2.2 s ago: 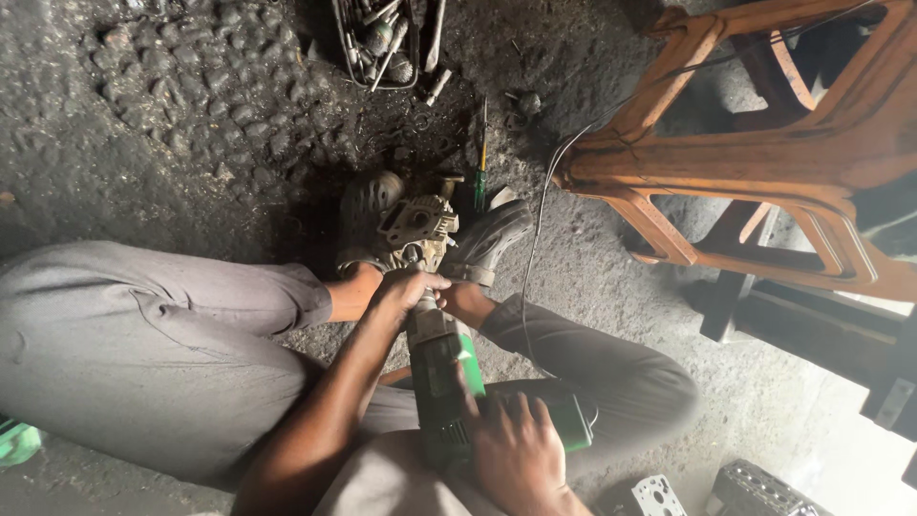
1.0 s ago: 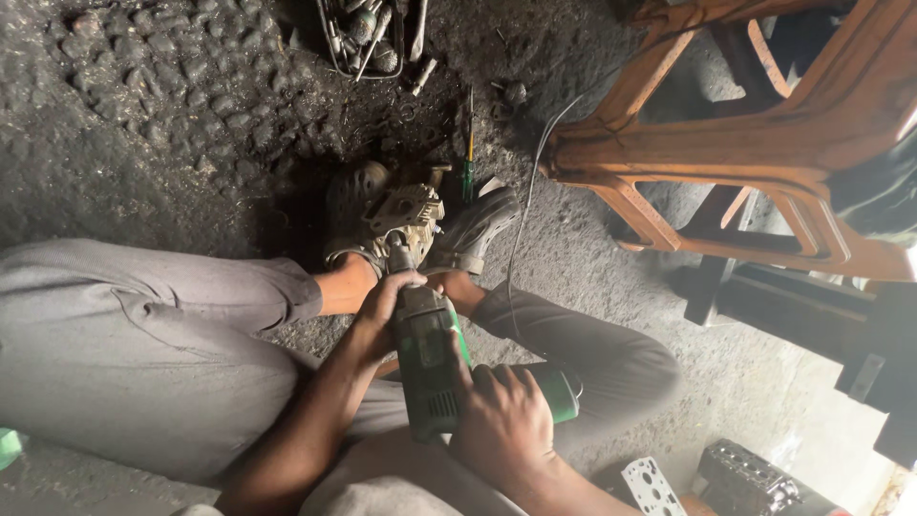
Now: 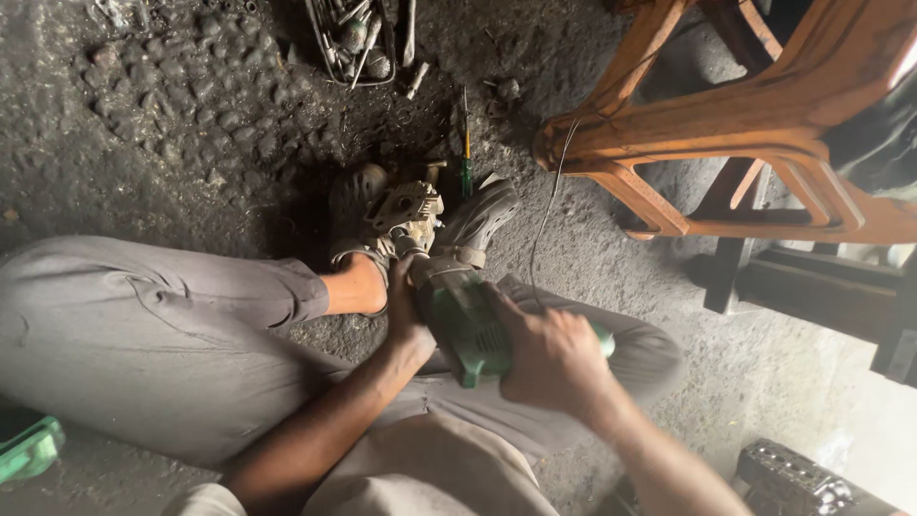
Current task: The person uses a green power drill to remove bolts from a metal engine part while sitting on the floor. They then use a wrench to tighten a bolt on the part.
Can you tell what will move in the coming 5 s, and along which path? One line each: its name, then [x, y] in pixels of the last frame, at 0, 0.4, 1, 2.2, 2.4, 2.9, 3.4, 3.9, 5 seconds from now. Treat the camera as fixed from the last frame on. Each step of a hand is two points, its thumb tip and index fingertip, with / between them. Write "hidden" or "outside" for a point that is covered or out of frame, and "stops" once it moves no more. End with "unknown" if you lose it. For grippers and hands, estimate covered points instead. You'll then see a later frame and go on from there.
green power drill: [461, 322] [500, 248] [444, 349] [433, 341] [426, 343] [430, 277] [436, 256] [586, 312] [589, 334]
metal engine cylinder head: [407, 215] [407, 215] [407, 215] [407, 215] [407, 215] [421, 223] [434, 229] [445, 235] [450, 221]
slim tapered drill bit: hidden hidden [400, 240] [398, 235] [398, 237] [431, 125] [405, 114] [593, 246] [601, 265]
left hand: [407, 256]/[449, 257] [420, 264]/[453, 270] [440, 263]/[436, 273] [414, 254]/[427, 273] [419, 262]/[429, 277] [440, 210]/[438, 211] [406, 167]/[416, 171] [448, 160]/[409, 142] [455, 195]/[445, 187]
right hand: [517, 370]/[496, 285] [565, 263]/[516, 220] [454, 416]/[466, 324] [442, 408]/[458, 312] [419, 424]/[460, 313] [448, 343]/[452, 288] [475, 319]/[465, 268] [625, 358]/[609, 304] [619, 384]/[610, 320]

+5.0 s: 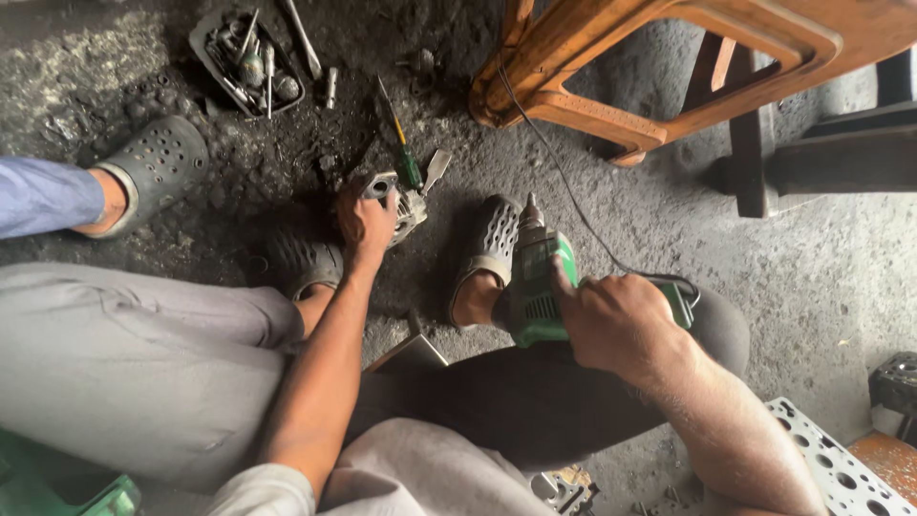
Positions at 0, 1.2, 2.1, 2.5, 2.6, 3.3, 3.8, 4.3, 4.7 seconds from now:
green power drill: [543, 281] [679, 299] [547, 279] [545, 281] [545, 280] [542, 281] [540, 282] [539, 283] [528, 287]
metal engine cylinder head: [397, 211] [437, 291] [356, 230] [316, 196] [316, 193] [301, 193] [284, 176] [371, 219] [373, 232]
slim tapered drill bit: [532, 202] hidden [525, 203] [524, 202] [524, 201] [527, 203] [526, 201] [527, 200] [508, 191]
left hand: [392, 183]/[380, 179] [83, 360]/[207, 333] [100, 203]/[137, 193] [49, 234]/[67, 205] [57, 264]/[60, 228] [115, 133]/[100, 123] [191, 121]/[166, 130] [342, 147]/[343, 156] [373, 166]/[349, 159]
right hand: [589, 327]/[564, 259] [602, 331]/[592, 311] [596, 314]/[574, 259] [595, 316]/[574, 259] [594, 317]/[573, 260] [588, 319]/[564, 256] [586, 322]/[563, 260] [585, 325]/[562, 259] [572, 330]/[541, 260]

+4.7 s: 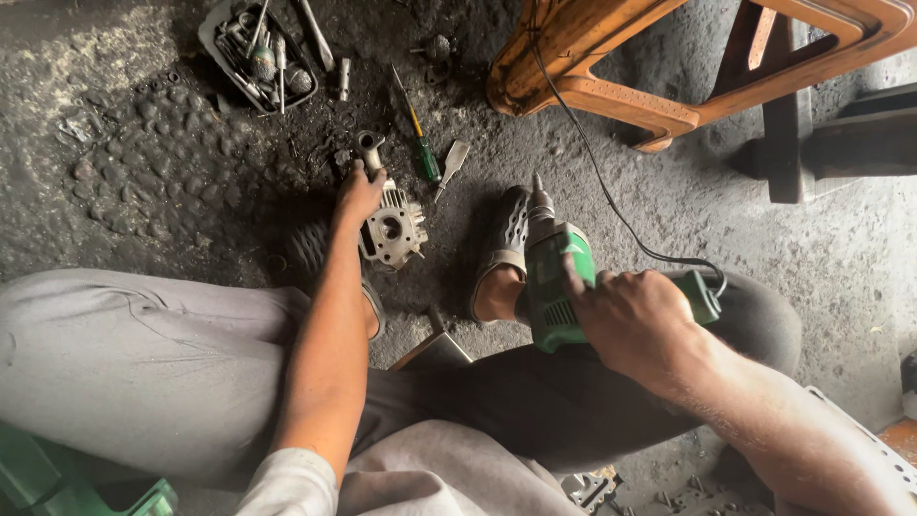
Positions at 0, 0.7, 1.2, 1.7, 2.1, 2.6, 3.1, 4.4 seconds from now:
green power drill: [560, 282] [477, 266] [478, 252] [499, 284] [525, 295] [527, 296] [509, 292] [505, 295]
slim tapered drill bit: [537, 183] [377, 136] [360, 120] [447, 180] [269, 71] hidden hidden hidden
round grinding stone bit: [262, 63] [262, 63] [262, 63] [262, 63] [262, 63] [265, 64] [367, 114] [462, 189]
left hand: [390, 158]/[365, 152] [415, 149]/[420, 158] [433, 154]/[426, 159] [442, 156]/[453, 169] [278, 57]/[288, 80] [290, 77]/[240, 54] [362, 92]/[365, 82] [483, 193]/[476, 184]
right hand: [607, 326]/[573, 254] [533, 310]/[497, 263] [541, 294]/[509, 242] [567, 329]/[522, 270] [570, 335]/[555, 296] [575, 337]/[551, 285] [556, 333]/[527, 277] [555, 332]/[525, 277]

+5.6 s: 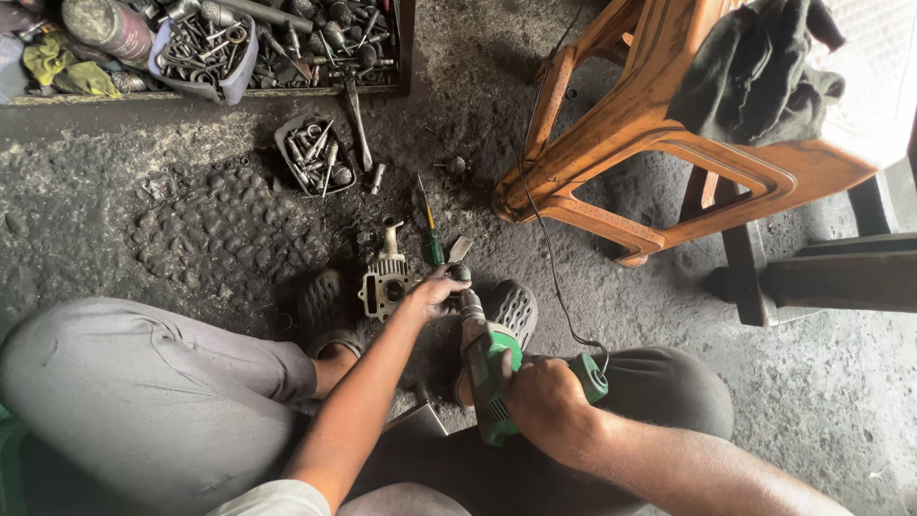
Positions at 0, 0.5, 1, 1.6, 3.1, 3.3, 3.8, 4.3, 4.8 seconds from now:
green power drill: [491, 373] [496, 375] [500, 374] [514, 366] [565, 370] [547, 368] [521, 400] [498, 400] [500, 393]
metal engine cylinder head: [388, 285] [388, 285] [388, 285] [388, 285] [411, 301] [419, 307] [430, 305] [434, 290] [427, 291]
round grinding stone bit: [460, 272] [472, 281] [480, 278] [512, 278] [573, 294] [537, 276] [483, 308] [448, 301] [435, 303]
left hand: [478, 282]/[465, 259] [481, 260]/[489, 278] [509, 286]/[505, 299] [487, 270]/[461, 265] [456, 329]/[454, 319] [467, 341]/[455, 342] [430, 260]/[404, 259] [424, 264]/[402, 256] [472, 333]/[484, 341]
right hand: [538, 407]/[511, 356] [533, 406]/[511, 354] [540, 410]/[516, 356] [542, 405]/[529, 352] [605, 413]/[590, 360] [595, 412]/[565, 351] [588, 436]/[536, 377] [564, 427]/[517, 377] [538, 406]/[503, 364]

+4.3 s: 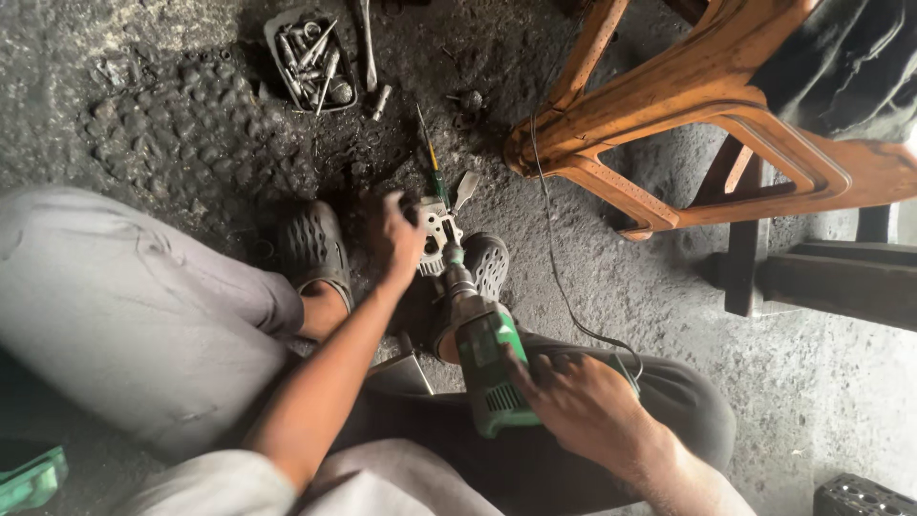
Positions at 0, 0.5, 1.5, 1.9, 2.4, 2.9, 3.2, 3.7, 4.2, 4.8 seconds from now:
green power drill: [491, 363] [489, 352] [493, 333] [493, 354] [484, 338] [508, 327] [491, 358] [503, 334] [500, 333] [497, 327]
round grinding stone bit: [453, 254] [435, 251] [430, 248] [430, 251] [430, 247] [423, 243] [424, 270] [429, 247] stops
left hand: [425, 206]/[401, 193] [466, 285]/[477, 295] [463, 259]/[469, 269] [474, 268]/[473, 278] [466, 265]/[464, 272] [468, 270]/[486, 278] [460, 294]/[478, 299] [477, 277]/[487, 283] [472, 275]/[485, 285] [459, 271]/[486, 273]
right hand: [554, 397]/[515, 343] [530, 372]/[501, 326] [524, 344]/[487, 313] [510, 375]/[479, 340] [493, 380]/[464, 338] [558, 370]/[530, 308] [544, 410]/[505, 322] [525, 360]/[488, 333] [520, 362]/[485, 342] [539, 354]/[518, 326]

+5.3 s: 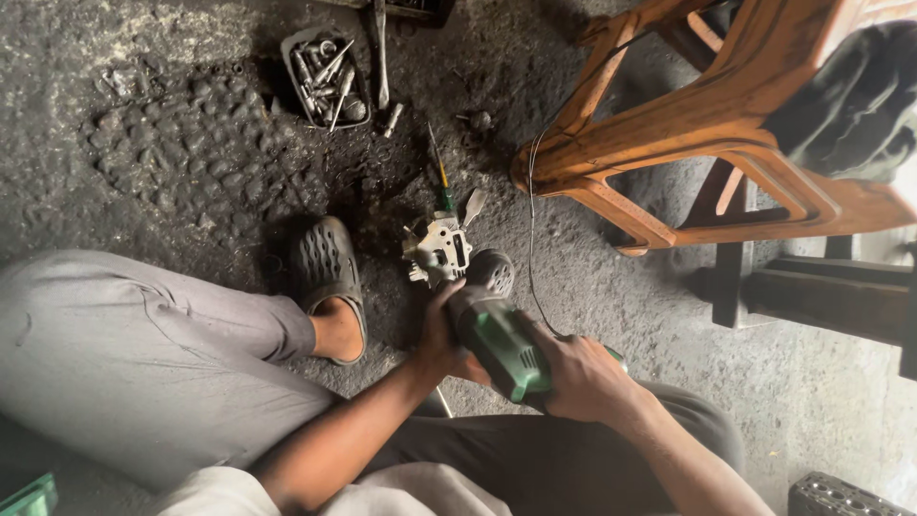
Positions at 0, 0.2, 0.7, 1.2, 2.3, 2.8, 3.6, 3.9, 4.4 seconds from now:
green power drill: [499, 344] [502, 340] [502, 339] [509, 332] [498, 339] [488, 341] [498, 321] [498, 325] [498, 316]
round grinding stone bit: [428, 261] [428, 262] [429, 270] [439, 269] [426, 276] [430, 281] [440, 240] stops
left hand: [454, 282]/[487, 287] [452, 280]/[487, 285] [458, 281]/[488, 288] [460, 273]/[489, 280] [453, 283]/[484, 288] [443, 280]/[475, 283] [457, 260]/[474, 261] [456, 261]/[485, 268] [456, 250]/[484, 255]
right hand: [545, 392]/[517, 303] [533, 382]/[520, 303] [522, 384]/[522, 303] [532, 377]/[528, 297] [507, 391]/[513, 306] [516, 389]/[509, 302] [507, 386]/[524, 290] [504, 386]/[525, 290] [506, 377]/[524, 284]

